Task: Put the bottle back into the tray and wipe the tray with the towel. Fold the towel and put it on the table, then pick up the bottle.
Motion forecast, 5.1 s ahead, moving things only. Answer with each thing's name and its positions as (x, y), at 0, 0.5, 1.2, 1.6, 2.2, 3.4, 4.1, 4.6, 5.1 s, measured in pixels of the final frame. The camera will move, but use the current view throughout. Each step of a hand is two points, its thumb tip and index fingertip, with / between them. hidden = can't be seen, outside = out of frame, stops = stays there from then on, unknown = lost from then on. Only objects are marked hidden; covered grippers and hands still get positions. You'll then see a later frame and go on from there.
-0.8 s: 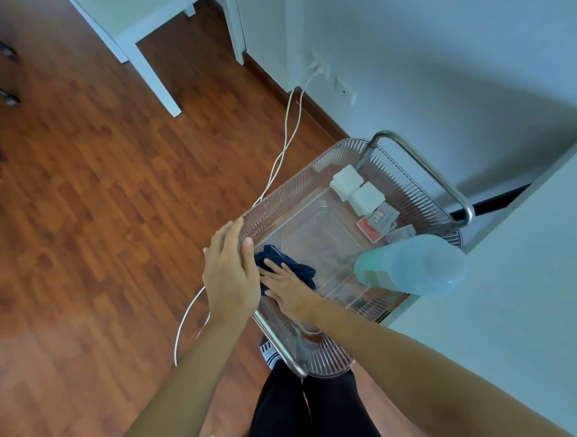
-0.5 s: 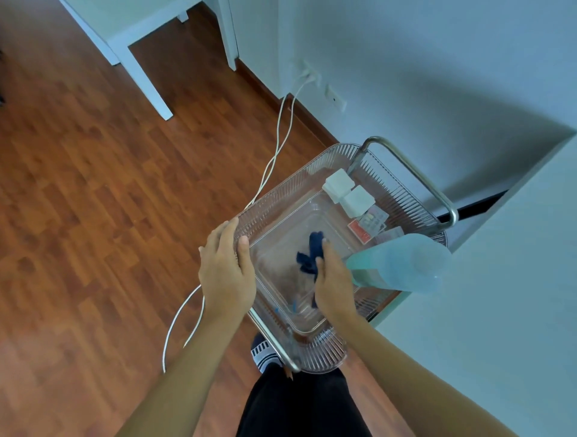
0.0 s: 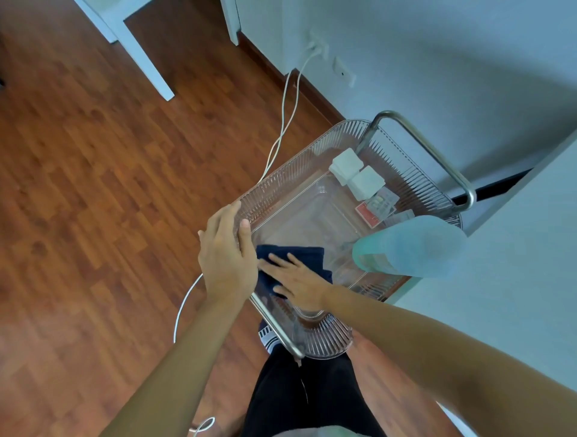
dark blue towel: (292, 266) (315, 320) (319, 211) (256, 250) (274, 260) outside outside outside outside
left hand: (241, 221)/(239, 203) (242, 219)/(237, 202) (240, 215)/(240, 197) (239, 220)/(238, 201) (242, 218)/(241, 201) (389, 326)/(388, 254) outside (486, 418)/(519, 398) (360, 259)/(354, 239)
right hand: (275, 284)/(259, 259) (309, 306)/(292, 302) (309, 219)/(329, 199) (259, 263)/(251, 236) (282, 272)/(270, 240) (418, 372)/(392, 335) outside outside/(560, 424) (448, 281)/(438, 263)

